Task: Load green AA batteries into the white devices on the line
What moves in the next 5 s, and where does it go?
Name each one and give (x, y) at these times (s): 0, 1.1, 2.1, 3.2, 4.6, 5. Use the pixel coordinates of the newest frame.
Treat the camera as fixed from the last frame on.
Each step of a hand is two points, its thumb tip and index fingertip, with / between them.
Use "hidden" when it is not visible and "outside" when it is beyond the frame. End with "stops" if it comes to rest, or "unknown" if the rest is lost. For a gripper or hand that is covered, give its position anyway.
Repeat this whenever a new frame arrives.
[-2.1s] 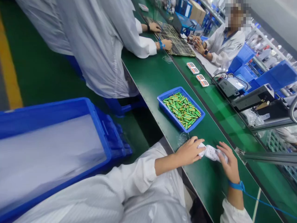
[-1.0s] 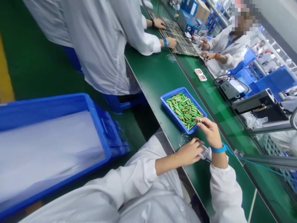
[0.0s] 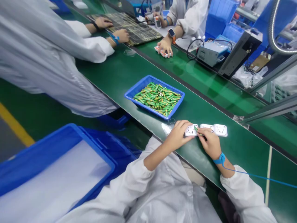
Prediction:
white plastic device: (191, 130) (195, 132) (195, 132) (225, 147) hidden (265, 177)
green AA batteries: hidden hidden hidden hidden (163, 102) (184, 99)
left hand: (193, 136)/(194, 125) (193, 137)/(192, 126) (193, 138)/(194, 126) (195, 149)/(202, 138) unknown
right hand: (199, 134)/(195, 132) (200, 132)/(196, 129) (201, 133)/(196, 127) (225, 154)/(226, 143) (163, 104)/(163, 104) (183, 101)/(183, 99)

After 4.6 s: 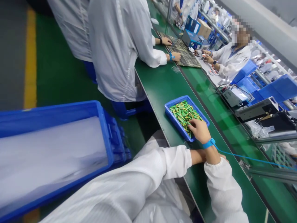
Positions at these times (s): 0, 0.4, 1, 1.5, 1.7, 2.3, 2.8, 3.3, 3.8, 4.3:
white plastic device: hidden hidden (216, 144) (215, 144) (216, 144) (217, 148) (217, 148) (216, 148) (219, 148) (225, 153)
green AA batteries: (189, 123) (212, 132) (221, 145) (220, 146) (218, 146) (219, 150) (219, 149) (218, 149) (222, 149) (228, 155)
right hand: (189, 125)/(188, 125) (212, 134)/(211, 131) (221, 146)/(218, 145) (221, 151)/(218, 147) (218, 150)/(215, 146) (225, 149)/(222, 147) (224, 150)/(222, 147) (220, 151)/(217, 147) (220, 149)/(222, 143) (227, 156)/(224, 151)

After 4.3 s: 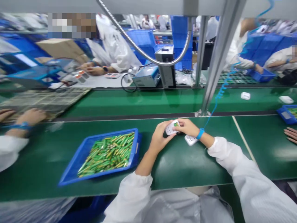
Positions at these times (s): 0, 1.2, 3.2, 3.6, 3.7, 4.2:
white plastic device: (172, 128) (205, 136) hidden hidden hidden hidden
white plastic device: (191, 139) (195, 140) hidden hidden (178, 127) (177, 128)
green AA batteries: (176, 125) (211, 137) hidden hidden hidden hidden
green AA batteries: hidden hidden (120, 141) (137, 132) (158, 125) (180, 126)
left hand: (175, 133)/(172, 121) (190, 149)/(195, 143) unknown
right hand: (172, 130)/(172, 126) (207, 139)/(206, 133) (121, 143)/(121, 143) (135, 134)/(136, 132) (156, 126)/(158, 123) (180, 128)/(180, 126)

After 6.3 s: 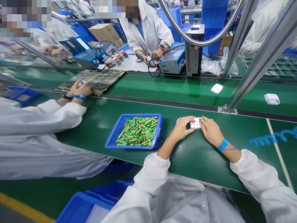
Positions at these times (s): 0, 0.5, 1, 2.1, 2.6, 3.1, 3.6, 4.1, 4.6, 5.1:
white plastic device: (196, 123) (199, 123) (202, 126) (294, 141) (294, 141) (294, 141) hidden hidden hidden hidden
white plastic device: (217, 89) (217, 89) (217, 89) (217, 89) (204, 86) (221, 119) (216, 162) (218, 167) (212, 148) (214, 151)
white plastic device: (272, 99) (272, 99) (272, 99) (272, 99) (265, 92) (271, 99) (266, 141) (228, 153) (223, 143) (225, 140)
green AA batteries: (200, 122) (204, 123) (207, 126) hidden hidden hidden hidden hidden hidden hidden
left hand: (195, 128)/(195, 122) (199, 130)/(199, 119) (200, 133)/(203, 122) (199, 112)/(200, 105) (195, 90)/(190, 84) (197, 117)/(197, 109) (191, 140)/(190, 132) (207, 142)/(213, 133) (213, 145)/(222, 138) (213, 144)/(221, 136)
right hand: (201, 124)/(198, 120) (199, 125)/(201, 114) (203, 128)/(201, 118) (239, 103)/(246, 96) (232, 99)/(237, 94) (237, 100)/(246, 93) (238, 128)/(241, 119) (223, 146)/(218, 133) (225, 146)/(222, 133) (225, 146)/(223, 130)

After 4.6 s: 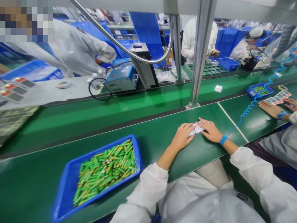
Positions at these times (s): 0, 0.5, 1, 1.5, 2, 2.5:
white plastic device: (191, 131) (193, 132) (203, 141) (207, 142) (198, 126) (190, 119)
white plastic device: (199, 128) (199, 126) (198, 126) (196, 128) (191, 126) (191, 126)
white plastic device: (218, 89) (218, 89) (218, 89) (218, 89) (218, 89) (200, 92)
left hand: (193, 135)/(197, 127) (193, 134)/(196, 126) (193, 133)/(193, 125) (194, 135)/(194, 126) (188, 131)/(189, 126) (188, 133)/(188, 126)
right hand: (202, 131)/(195, 123) (202, 131)/(195, 121) (198, 129)/(194, 118) (198, 131)/(193, 120) (205, 98)/(207, 93) (196, 95)/(200, 87)

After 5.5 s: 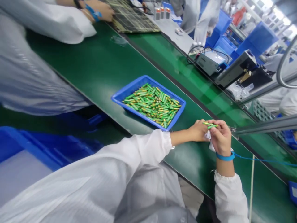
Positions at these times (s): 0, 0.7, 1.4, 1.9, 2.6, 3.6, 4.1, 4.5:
white plastic device: (211, 146) (211, 146) (211, 146) (211, 146) (211, 146) (212, 147) (214, 148) (212, 154)
green AA batteries: (211, 125) (220, 132) (215, 129) (214, 129) (218, 134) (215, 133) (211, 134) (209, 133)
left hand: (210, 140)/(214, 128) (210, 131)/(209, 130) (207, 127)/(205, 127) (208, 127)/(205, 127) (210, 131)/(210, 131) (206, 129)/(208, 130) (209, 134)/(211, 133) (210, 158)/(209, 160)
right hand: (211, 128)/(214, 124) (217, 135)/(218, 131) (212, 133)/(210, 130) (210, 136)/(207, 132) (215, 136)/(213, 130) (208, 138)/(204, 135) (214, 149)/(214, 141) (221, 134)/(222, 128)

